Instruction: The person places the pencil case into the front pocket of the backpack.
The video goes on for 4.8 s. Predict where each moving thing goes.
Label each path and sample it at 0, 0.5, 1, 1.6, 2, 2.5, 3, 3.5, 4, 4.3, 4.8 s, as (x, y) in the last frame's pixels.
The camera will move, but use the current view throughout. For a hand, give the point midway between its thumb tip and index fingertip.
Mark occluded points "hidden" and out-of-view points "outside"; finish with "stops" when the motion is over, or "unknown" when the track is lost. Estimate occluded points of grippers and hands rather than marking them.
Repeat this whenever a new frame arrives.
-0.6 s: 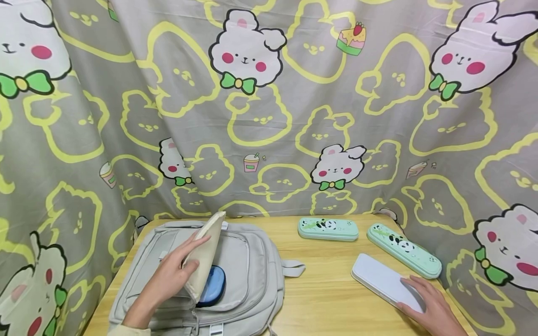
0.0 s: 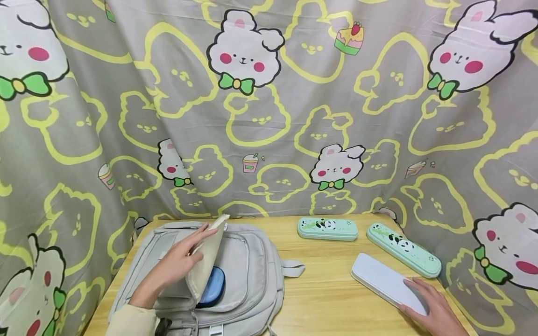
pale blue pencil case: (388, 283) (388, 283) (388, 283) (390, 285) (390, 284) (385, 280) (378, 276) (372, 273) (365, 268) (361, 267) (357, 266)
right hand: (404, 296) (404, 296) (405, 298) (407, 300) (407, 299) (402, 294) (395, 290) (387, 285) (380, 280) (377, 278) (372, 277)

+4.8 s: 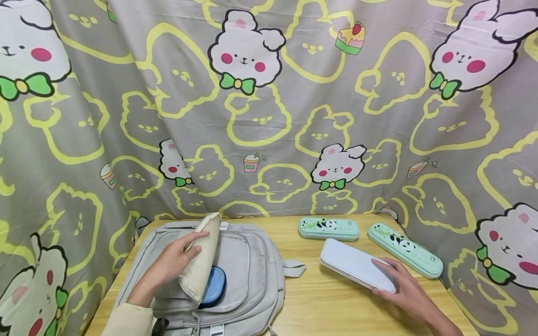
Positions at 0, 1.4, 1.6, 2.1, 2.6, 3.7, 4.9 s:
pale blue pencil case: (358, 266) (347, 261) (346, 260) (340, 259) (336, 258) (325, 255) (315, 254)
right hand: (374, 277) (363, 272) (361, 272) (356, 269) (352, 267) (341, 264) (331, 263)

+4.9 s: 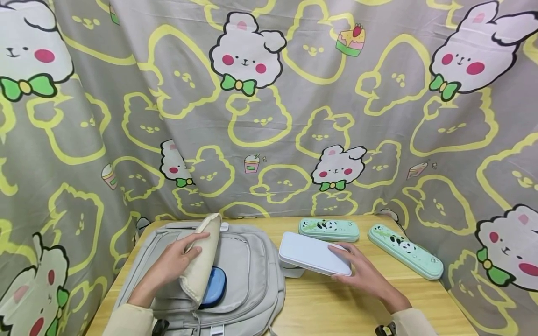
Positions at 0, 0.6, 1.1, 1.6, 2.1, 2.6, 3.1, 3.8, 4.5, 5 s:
pale blue pencil case: (315, 255) (311, 253) (307, 252) (303, 251) (300, 251) (297, 250) (293, 250) (288, 251) (280, 252) (274, 252)
right hand: (331, 263) (326, 262) (322, 260) (318, 259) (315, 258) (312, 258) (309, 258) (303, 258) (295, 258) (290, 258)

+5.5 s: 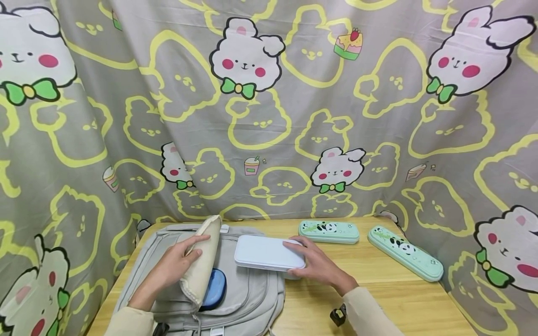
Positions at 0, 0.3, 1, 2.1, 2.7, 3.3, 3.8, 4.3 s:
pale blue pencil case: (270, 253) (267, 254) (259, 254) (249, 254) (245, 254) (240, 252) (236, 253) (232, 254)
right hand: (286, 259) (282, 259) (274, 259) (264, 258) (261, 257) (255, 255) (251, 256) (244, 257)

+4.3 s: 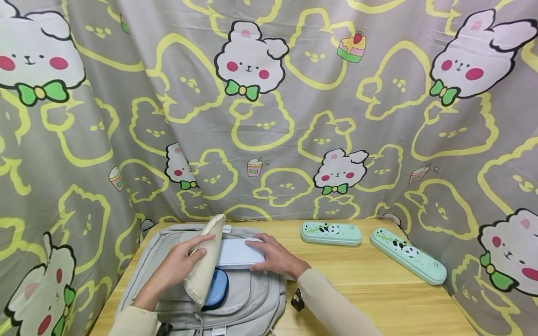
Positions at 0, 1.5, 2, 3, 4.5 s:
right hand: (247, 257) (248, 259) (253, 259) (237, 259) (227, 259)

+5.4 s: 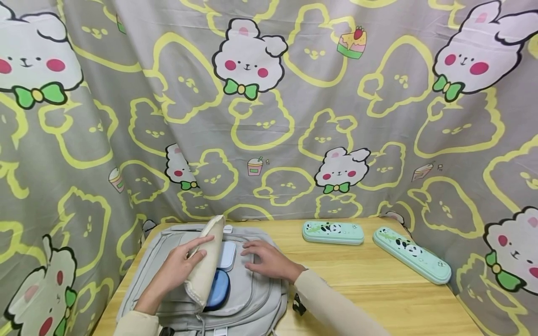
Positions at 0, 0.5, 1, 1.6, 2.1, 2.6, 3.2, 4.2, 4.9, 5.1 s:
right hand: (243, 262) (254, 261) (266, 263) (275, 263) (291, 263) (300, 264) (320, 265) (347, 264) (364, 264) (368, 263)

